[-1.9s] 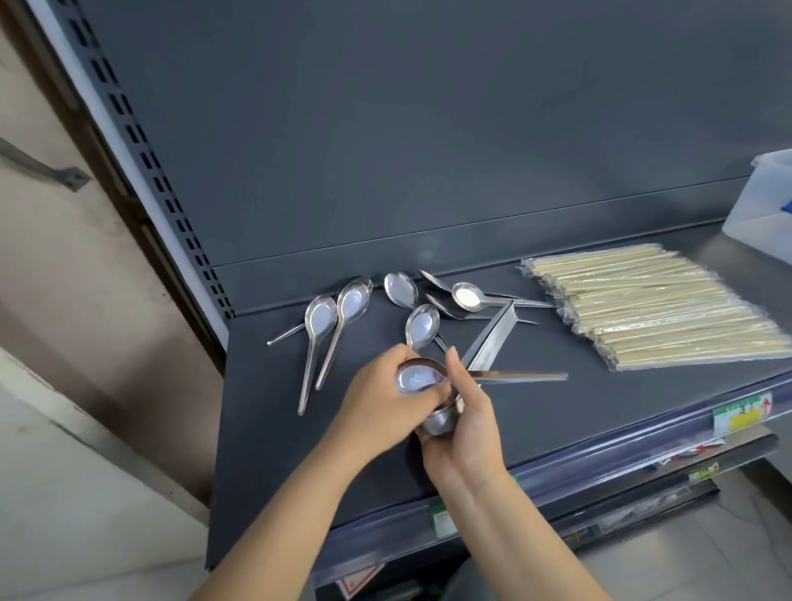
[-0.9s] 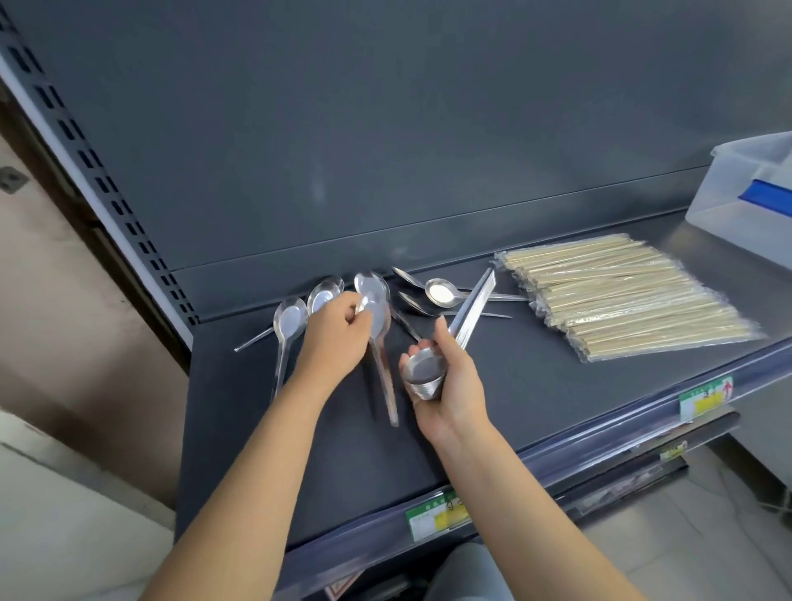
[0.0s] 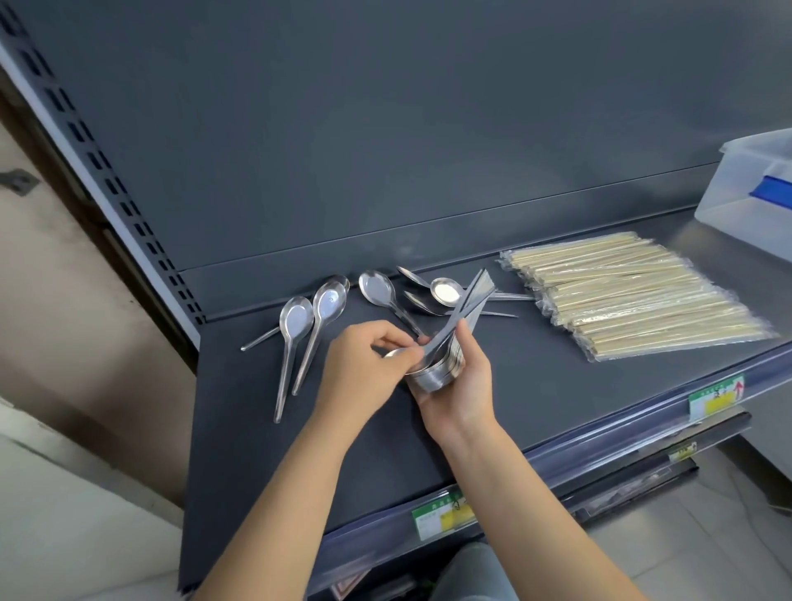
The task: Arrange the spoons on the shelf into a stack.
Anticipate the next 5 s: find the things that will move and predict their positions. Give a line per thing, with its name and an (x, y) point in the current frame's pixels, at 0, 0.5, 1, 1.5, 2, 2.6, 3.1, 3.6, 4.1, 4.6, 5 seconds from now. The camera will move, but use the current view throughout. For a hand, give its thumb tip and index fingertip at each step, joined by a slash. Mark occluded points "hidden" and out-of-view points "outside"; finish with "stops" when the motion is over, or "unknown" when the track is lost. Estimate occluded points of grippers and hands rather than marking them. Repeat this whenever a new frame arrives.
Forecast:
stack of metal spoons: (453, 343) (465, 349) (463, 350) (469, 354) (482, 352) (516, 342) (508, 347) (451, 348) (426, 321) (419, 332) (419, 331)
metal spoon: (397, 310) (405, 314) (413, 314) (453, 336) (488, 344) hidden hidden hidden hidden hidden hidden
metal spoon: (468, 295) (468, 295) (468, 295) (468, 295) (468, 295) (471, 294) (512, 341) (459, 338) hidden hidden hidden
metal spoon: (445, 312) (445, 312) (445, 312) (445, 312) (445, 312) (462, 312) (510, 347) (456, 343) hidden hidden hidden
metal spoon: (290, 346) (290, 346) (290, 346) (290, 346) (290, 346) (290, 346) (290, 346) (290, 346) (290, 346) (289, 338) (317, 336)
left hand: (423, 350)/(419, 350) (397, 302)/(404, 286) (374, 285)/(381, 292) (424, 362)/(414, 345) (469, 383)/(441, 341) (433, 295)/(430, 302) (460, 349)/(471, 332) (432, 349)/(409, 298) (425, 346)/(407, 302) (312, 314)/(264, 294) (340, 309)/(312, 289)
right hand: (452, 317)/(426, 339) (441, 330)/(444, 343) (442, 332)/(447, 348) (474, 318)/(440, 334) (462, 327)/(463, 346) (496, 318)/(501, 332) (519, 310)/(493, 331) (420, 330)/(423, 338) (420, 301)/(394, 325) (395, 316)/(404, 331) (391, 319)/(403, 328)

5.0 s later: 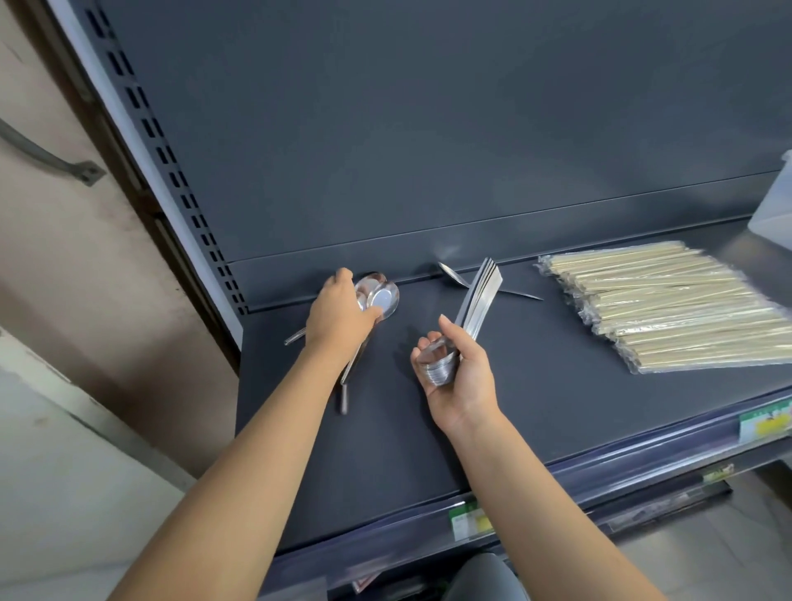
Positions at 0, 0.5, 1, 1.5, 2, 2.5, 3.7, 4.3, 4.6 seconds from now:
stack of metal spoons: (458, 332) (460, 335) (469, 334) (470, 334) (481, 338) (476, 339) (510, 333) (519, 330) (519, 336)
metal spoon: (354, 332) (359, 322) (439, 318) (441, 312) (485, 330) hidden hidden hidden hidden
metal spoon: (370, 317) (373, 319) (438, 322) (443, 315) (487, 334) hidden hidden hidden hidden
metal spoon: (303, 332) (303, 332) (303, 332) (303, 332) (303, 332) (343, 306) (508, 316) (545, 315) (545, 319)
left hand: (377, 306)/(351, 285) (337, 306)/(354, 266) (399, 335)/(412, 334) (410, 340)/(435, 342) (462, 333)/(475, 333) (336, 303)/(328, 302) (498, 333)/(503, 299) (454, 278)/(460, 255) (440, 280)/(452, 279)
right hand: (431, 319)/(441, 329) (434, 318)/(440, 329) (453, 352)/(455, 332) (455, 311)/(439, 326) (457, 318)/(450, 328) (443, 330)/(452, 337) (487, 312)/(476, 314) (493, 320)/(501, 326) (489, 335)/(500, 331)

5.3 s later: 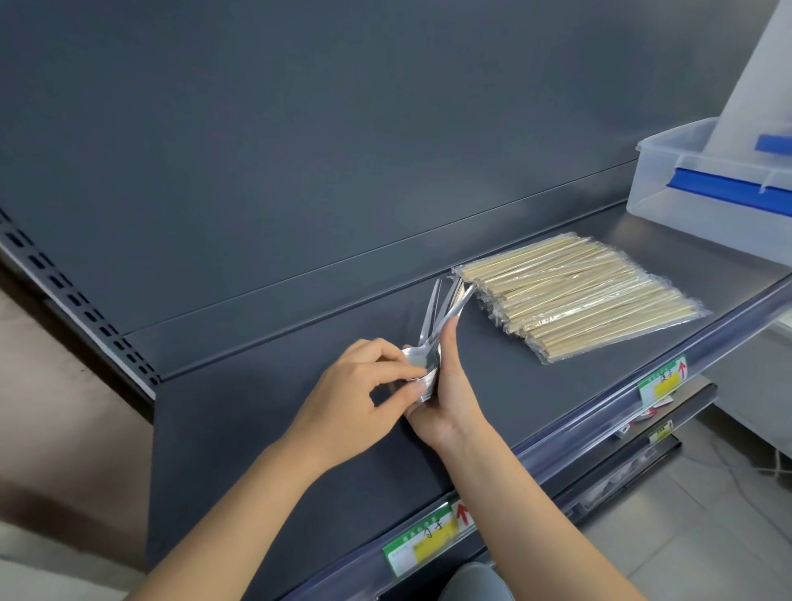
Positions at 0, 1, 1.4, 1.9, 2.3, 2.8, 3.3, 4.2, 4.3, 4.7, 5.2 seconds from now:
stack of metal spoons: (428, 353) (424, 354) (406, 362) (367, 385) (314, 399) (313, 406) (316, 388) (320, 393) (320, 392) (321, 395) (324, 405)
left hand: (418, 381)/(427, 372) (428, 339)/(400, 318) (405, 321)/(391, 343) (344, 307)/(329, 337) (256, 352)/(259, 378) (300, 425)/(297, 406) (298, 410)/(286, 367) (312, 417)/(262, 374) (316, 418)/(262, 376) (309, 419)/(269, 386) (329, 439)/(289, 449)
right hand: (451, 313)/(399, 339) (401, 340)/(397, 352) (383, 372)/(383, 369) (356, 406)/(356, 401) (329, 420)/(336, 391) (330, 411)/(323, 386) (326, 398)/(332, 335) (331, 399)/(341, 318) (332, 397)/(338, 321) (338, 395)/(348, 323) (335, 387)/(339, 352)

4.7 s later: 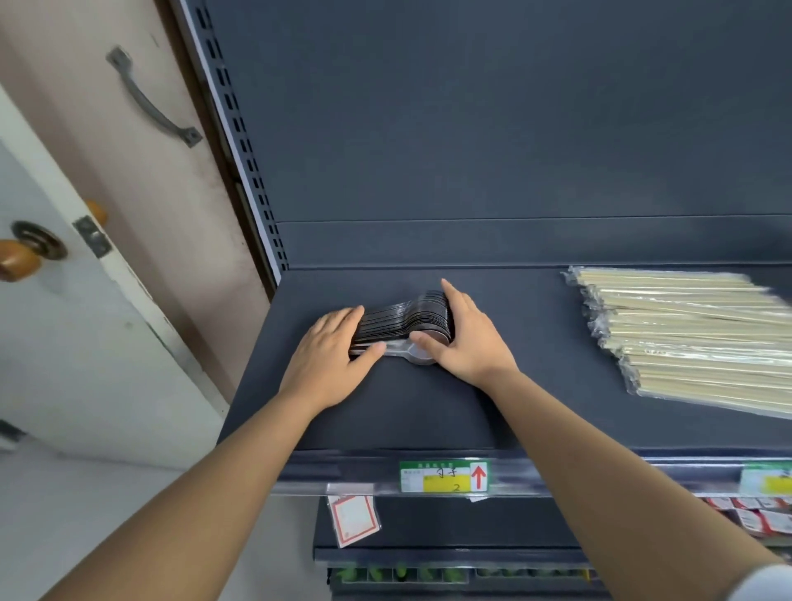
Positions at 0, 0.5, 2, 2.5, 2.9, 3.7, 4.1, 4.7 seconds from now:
stack of metal spoons: (398, 326) (397, 334) (370, 309) (372, 313) (371, 319) (368, 324) stops
left hand: (382, 339)/(361, 301) (391, 361)/(358, 354) (361, 317)/(360, 294) (377, 330)/(349, 263) (366, 309)/(334, 269) (335, 263)/(331, 262) (335, 273)/(336, 270) (346, 263)/(355, 262)
right hand: (412, 331)/(444, 276) (412, 324)/(427, 298) (378, 319)/(377, 290) (392, 314)/(402, 288) (386, 329)/(402, 286) (379, 337)/(413, 289) (374, 347)/(417, 294) (360, 361)/(401, 296)

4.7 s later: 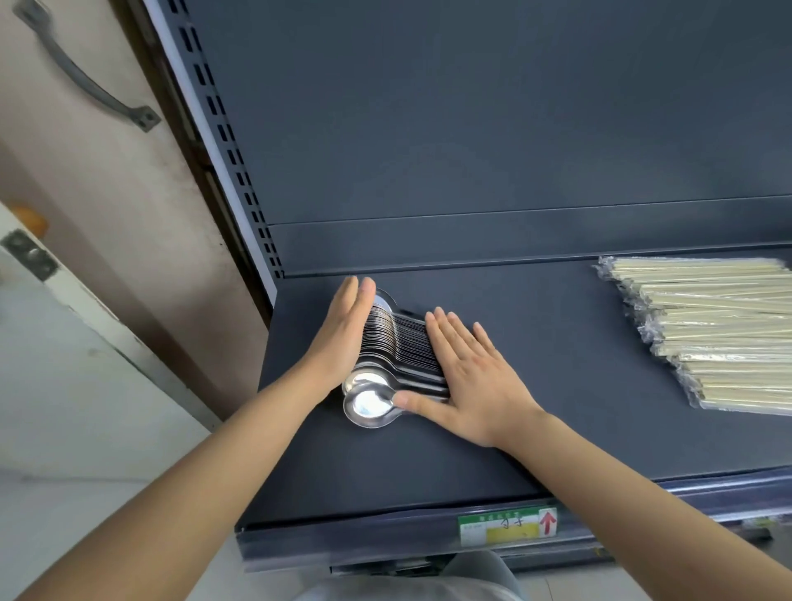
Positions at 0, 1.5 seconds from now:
left hand: (366, 278)/(371, 270) (374, 303)/(348, 281)
right hand: (399, 400)/(430, 309) (415, 391)/(439, 318)

